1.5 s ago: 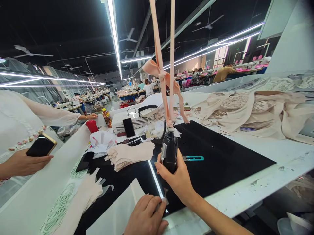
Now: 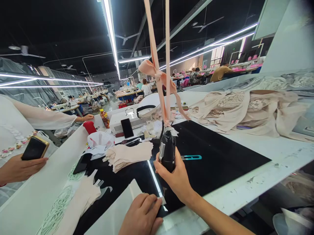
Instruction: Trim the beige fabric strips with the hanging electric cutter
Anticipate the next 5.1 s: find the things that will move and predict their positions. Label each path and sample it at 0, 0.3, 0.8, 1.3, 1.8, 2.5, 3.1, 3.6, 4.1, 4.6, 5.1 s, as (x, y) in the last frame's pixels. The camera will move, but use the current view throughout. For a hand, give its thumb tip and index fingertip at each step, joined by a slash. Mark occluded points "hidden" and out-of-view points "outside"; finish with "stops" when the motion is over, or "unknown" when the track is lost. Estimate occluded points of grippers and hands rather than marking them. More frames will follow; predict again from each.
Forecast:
beige fabric piece: (120, 212) (120, 213) (119, 213) (119, 214) (117, 213) (118, 212) (118, 214) stops
left hand: (163, 218)/(162, 200) (162, 217)/(162, 200) (163, 218)/(162, 200) (163, 218)/(162, 200) (151, 206)/(155, 197) (150, 206)/(156, 202) (151, 209)/(158, 205) (155, 217)/(159, 208) (153, 213)/(159, 208) (155, 217)/(159, 208) (155, 217)/(159, 208)
right hand: (154, 160)/(160, 154) (154, 161)/(160, 156) (156, 163)/(161, 154) (156, 163)/(160, 155) (157, 162)/(162, 153) (158, 162)/(163, 153) (158, 162)/(163, 152) (150, 160)/(157, 151) (147, 162)/(154, 156) (153, 160)/(160, 152) (153, 162)/(160, 154)

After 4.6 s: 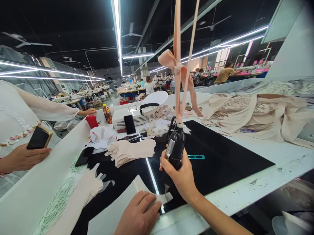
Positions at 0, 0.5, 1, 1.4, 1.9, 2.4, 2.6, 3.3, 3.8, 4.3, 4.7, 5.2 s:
black electric cutter: (176, 149) (178, 151) (172, 157) (180, 155) (179, 152) (179, 140) (178, 141) (171, 147) (172, 151) (171, 155) (170, 157) (170, 158)
beige fabric piece: (121, 209) (122, 208) (122, 209) (122, 209) (123, 205) (150, 204) (150, 208) (146, 208) (145, 212) (144, 214) (144, 216) (143, 218)
left hand: (158, 211)/(162, 203) (158, 212)/(162, 203) (158, 211)/(162, 203) (158, 212)/(162, 204) (151, 209)/(155, 200) (145, 203)/(148, 210) (151, 192)/(157, 188) (163, 212)/(163, 188) (162, 214)/(165, 187) (161, 218)/(168, 176) (159, 224)/(168, 174) (156, 221)/(165, 175)
right hand: (160, 156)/(166, 148) (161, 158)/(167, 151) (157, 163)/(163, 157) (163, 162)/(169, 155) (164, 159)/(169, 153) (165, 147)/(171, 143) (164, 149)/(170, 143) (159, 152)/(163, 146) (159, 154)/(163, 147) (155, 161)/(160, 152) (154, 164)/(160, 155) (155, 164)/(160, 155)

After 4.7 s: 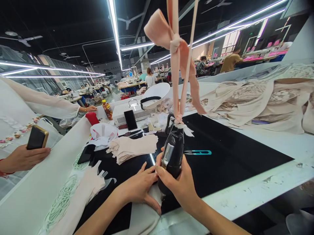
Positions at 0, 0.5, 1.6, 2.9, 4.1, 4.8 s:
black electric cutter: (173, 156) (172, 157) (176, 153) (154, 143) (157, 145) (161, 144)
beige fabric piece: (146, 215) (146, 216) (152, 208) (152, 199) stops
left hand: (162, 222)/(171, 171) (159, 219)/(168, 173) (144, 193)/(151, 186) (145, 192)/(147, 184) (145, 196)/(148, 188) (145, 194)/(148, 188)
right hand: (155, 164)/(161, 154) (155, 164)/(162, 154) (158, 159)/(165, 151) (139, 148)/(147, 142) (142, 149)/(148, 141) (146, 149)/(152, 143)

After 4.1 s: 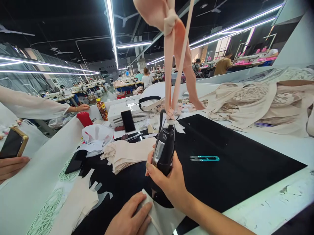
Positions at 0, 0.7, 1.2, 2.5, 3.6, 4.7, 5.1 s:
black electric cutter: (164, 155) (170, 154) (176, 156) (195, 162) (208, 173) (195, 170) (193, 169)
beige fabric piece: (158, 221) (159, 223) (161, 226) (140, 224) (140, 226) (138, 229) (138, 229)
left hand: (148, 217)/(150, 203) (149, 215)/(151, 204) (158, 222)/(161, 212) (170, 225)/(172, 212) (175, 228)/(175, 212) outside/(173, 220) outside/(173, 221)
right hand: (145, 161)/(153, 150) (151, 161)/(157, 152) (155, 165)/(163, 156) (171, 170)/(179, 155) (185, 183)/(186, 166) (170, 180)/(179, 164) (167, 177)/(178, 164)

